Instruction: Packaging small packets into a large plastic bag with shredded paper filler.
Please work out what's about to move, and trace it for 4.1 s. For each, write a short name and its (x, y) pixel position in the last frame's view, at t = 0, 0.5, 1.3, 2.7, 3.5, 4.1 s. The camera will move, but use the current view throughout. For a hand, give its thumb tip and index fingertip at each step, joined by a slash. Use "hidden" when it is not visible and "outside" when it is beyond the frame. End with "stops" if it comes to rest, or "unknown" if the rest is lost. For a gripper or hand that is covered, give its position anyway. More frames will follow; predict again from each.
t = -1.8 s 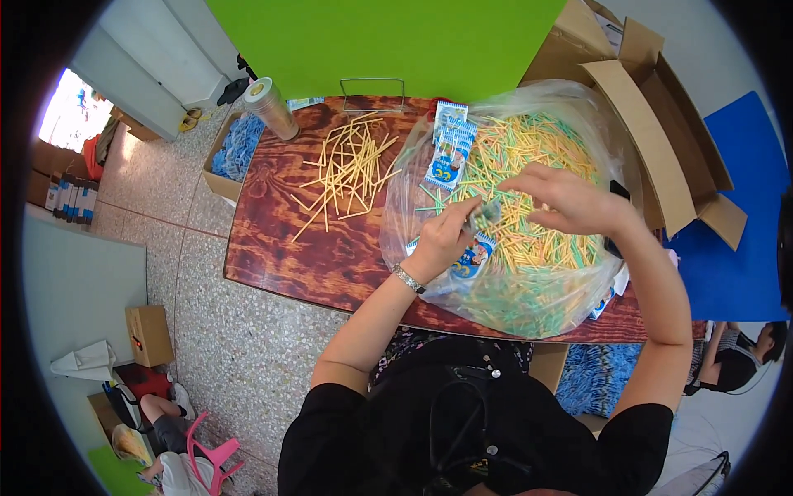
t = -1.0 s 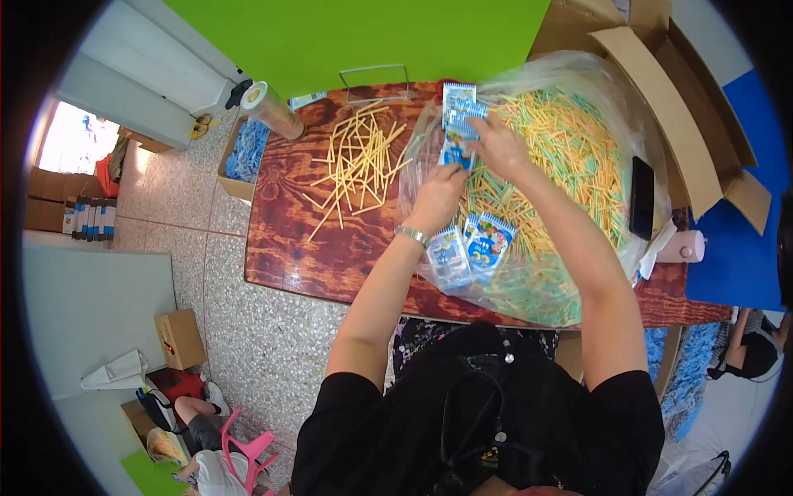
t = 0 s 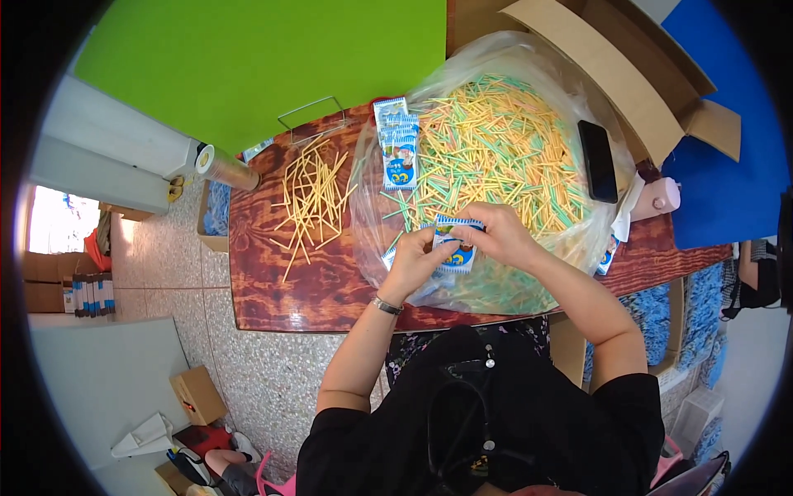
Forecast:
blue and white printed packet: (454, 244) (446, 238) (449, 234) (448, 232) (447, 232) (448, 211)
left hand: (457, 243)/(450, 247) (453, 248)/(440, 246) (460, 247)/(452, 238) (458, 244)/(450, 237) (462, 240)/(446, 238) (457, 226)/(439, 211)
right hand: (458, 233)/(461, 229) (496, 200)/(495, 194) (505, 220)/(516, 204) (519, 186)/(525, 186) (532, 187)/(532, 181) (485, 202)/(501, 192)

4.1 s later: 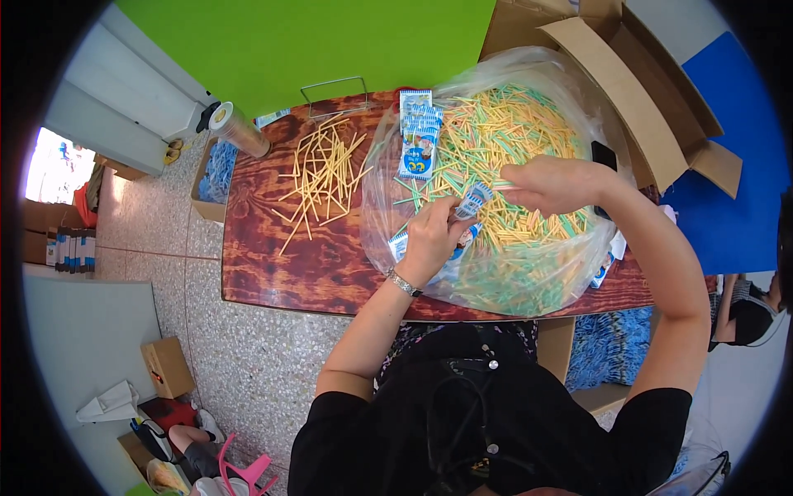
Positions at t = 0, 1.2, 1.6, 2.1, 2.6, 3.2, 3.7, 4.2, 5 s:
blue and white printed packet: (471, 202) (476, 204) (455, 168) (421, 149) (420, 160) stops
blue and white printed packet: (466, 239) (466, 239) (466, 239) (466, 239) (463, 237) (471, 233) (467, 227) stops
left hand: (471, 221)/(457, 203) (479, 219)/(471, 193) (435, 203)/(428, 185) (424, 191)/(427, 175) (439, 206)/(439, 190) (466, 241)/(453, 247) (464, 234)/(446, 237) stops
right hand: (507, 199)/(521, 193) (511, 192)/(490, 179) (477, 161)/(470, 153) (447, 147)/(443, 140) (472, 228)/(475, 219) (477, 235)/(478, 224) (508, 143)/(512, 143) (490, 152)/(503, 151) (517, 132)/(512, 141)

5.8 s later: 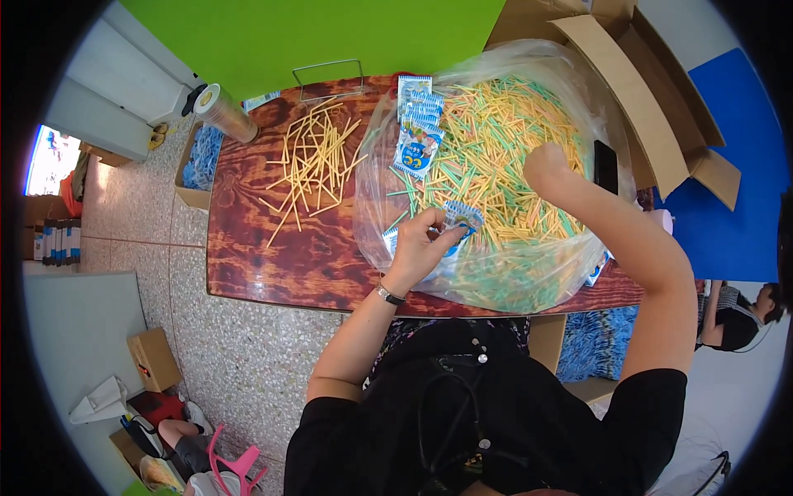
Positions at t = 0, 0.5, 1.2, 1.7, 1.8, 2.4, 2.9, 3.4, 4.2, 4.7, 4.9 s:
blue and white printed packet: (460, 223) (465, 214) (468, 203) (457, 190) (449, 184) (420, 147) stops
blue and white printed packet: hidden hidden (455, 233) (455, 233) (455, 233) (455, 233) (456, 226) (472, 216) (461, 212) stops
bunch of yellow and green sticks: (525, 158) (523, 167) (488, 193) (467, 183) hidden hidden hidden hidden hidden hidden hidden
left hand: (461, 232)/(448, 229) (464, 223)/(449, 213) (461, 212)/(455, 198) (458, 203)/(448, 175) (447, 199)/(439, 171) (418, 182)/(422, 161) (449, 215)/(446, 194) (458, 217)/(456, 213) (453, 218)/(439, 219) (459, 221)/(437, 221) (460, 220)/(439, 221)
right hand: (539, 188)/(538, 181) (537, 177)/(543, 173) (501, 210)/(513, 188) (483, 187)/(478, 168) (469, 174)/(469, 165) (447, 169)/(456, 161) (475, 212)/(472, 205) (473, 204)/(475, 199) (519, 191)/(525, 173) (513, 187)/(517, 173) (512, 177)/(518, 163)

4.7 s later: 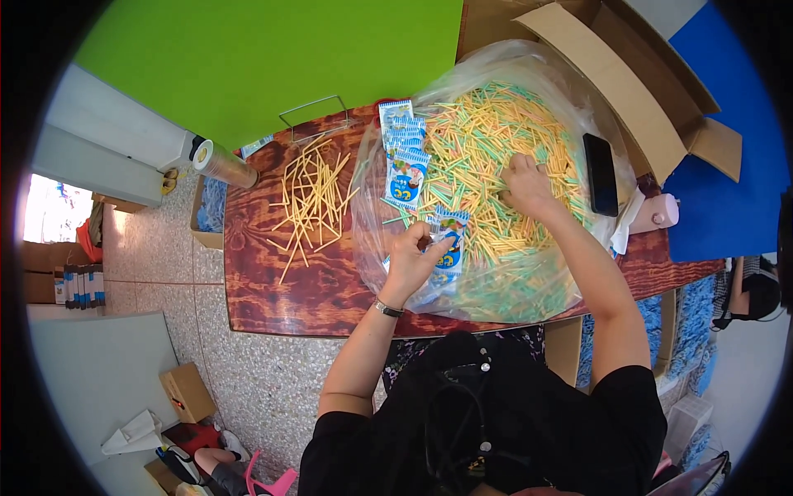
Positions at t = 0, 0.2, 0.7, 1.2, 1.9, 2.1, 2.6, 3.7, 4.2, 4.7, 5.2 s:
blue and white printed packet: (446, 238) (447, 238) (444, 241) (444, 240) (456, 240) (456, 241) (510, 244) (487, 221) (475, 224) (459, 224) (455, 227)
bunch of yellow and green sticks: hidden hidden (525, 182) (528, 177) (532, 170) (533, 168) (507, 183) (508, 203) (523, 172) (501, 202) (490, 206)
left hand: (451, 241)/(430, 245) (451, 240)/(431, 244) (451, 242)/(431, 245) (453, 245)/(434, 247) (460, 248)/(446, 248) (463, 253)/(459, 245) (511, 253)/(509, 242) (483, 237)/(486, 215) (474, 235)/(473, 221) (465, 228)/(450, 214) (462, 228)/(451, 215)
right hand: (506, 196)/(508, 181) (504, 187)/(507, 171) (515, 163)/(513, 175) (529, 186)/(532, 184) (550, 198)/(553, 196) (533, 184)/(538, 185) (507, 187)/(493, 191) (500, 210)/(493, 217) (512, 177)/(499, 178) (509, 219)/(520, 201) (507, 219)/(517, 200)

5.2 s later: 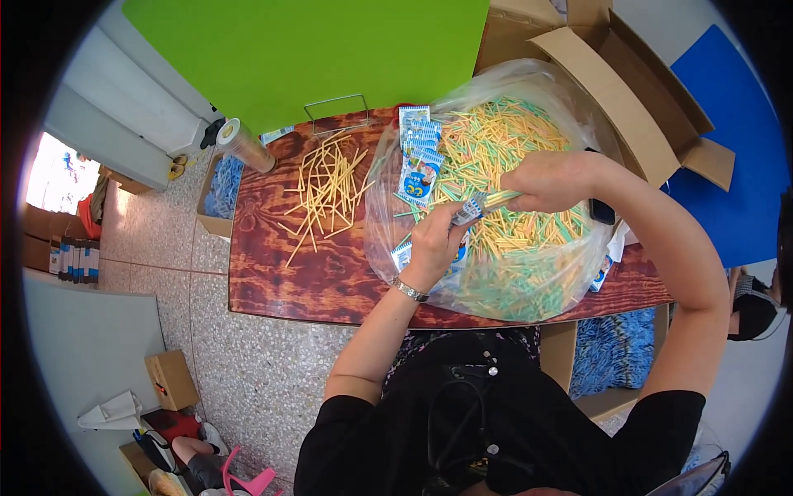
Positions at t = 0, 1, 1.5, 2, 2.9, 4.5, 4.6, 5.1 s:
blue and white printed packet: (468, 211) (464, 200) (421, 176) stops
blue and white printed packet: (458, 253) (458, 253) (458, 253) (449, 236) (466, 232) (444, 221) (448, 224) (454, 221)
bunch of yellow and green sticks: hidden hidden hidden hidden hidden (498, 176) (512, 195) (499, 197)
left hand: (471, 221)/(463, 207) (473, 215)/(466, 191) (421, 206)/(421, 194) (425, 203)/(423, 191) (461, 249)/(445, 252) (446, 236)/(429, 247) (446, 239)/(445, 234) (458, 233)/(450, 239)
right hand: (514, 211)/(523, 196) (494, 185)/(484, 173) (437, 166)/(435, 154) (468, 226)/(467, 219) (483, 233)/(476, 222) (514, 181)/(516, 180) (524, 201)/(529, 204) (518, 203)/(522, 202)

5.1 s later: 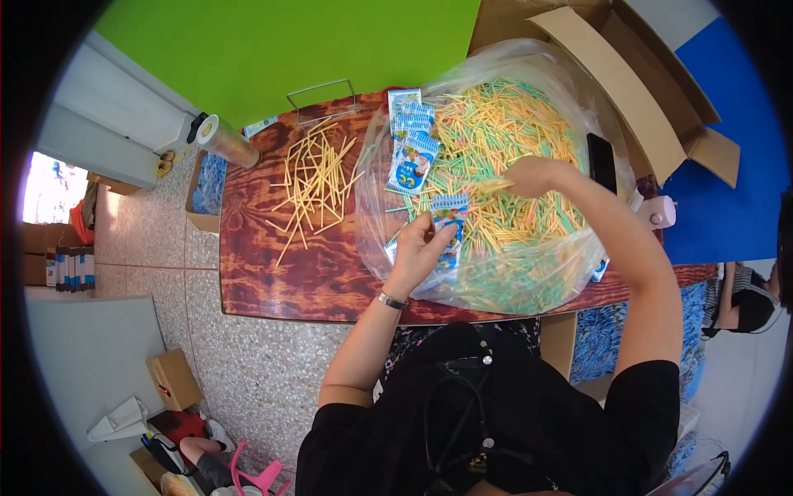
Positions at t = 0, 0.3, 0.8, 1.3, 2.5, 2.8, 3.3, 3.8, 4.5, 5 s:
blue and white printed packet: (449, 221) (482, 167) (497, 173) (445, 186) (471, 205) (465, 203) (460, 205) (470, 203) (406, 170) (411, 168)
bunch of yellow and green sticks: (494, 185) (510, 207) (517, 198) (523, 191) (511, 188) (496, 193) (490, 189) (483, 196) hidden hidden
left hand: (452, 227)/(444, 232) (478, 168)/(488, 161) (492, 171)/(498, 167) (445, 185)/(452, 176) (469, 220)/(454, 206) (467, 215)/(452, 205) (459, 217)/(449, 205) (467, 210)/(459, 196) (388, 195)/(375, 178) (412, 185)/(394, 156)
right hand: (515, 191)/(519, 189) (504, 202)/(518, 209) (496, 221)/(493, 211) (532, 196)/(535, 190) (510, 205)/(528, 209) (500, 211)/(520, 209) (498, 207)/(519, 205) (502, 205)/(493, 180) (423, 156)/(411, 140) (421, 160)/(428, 135)

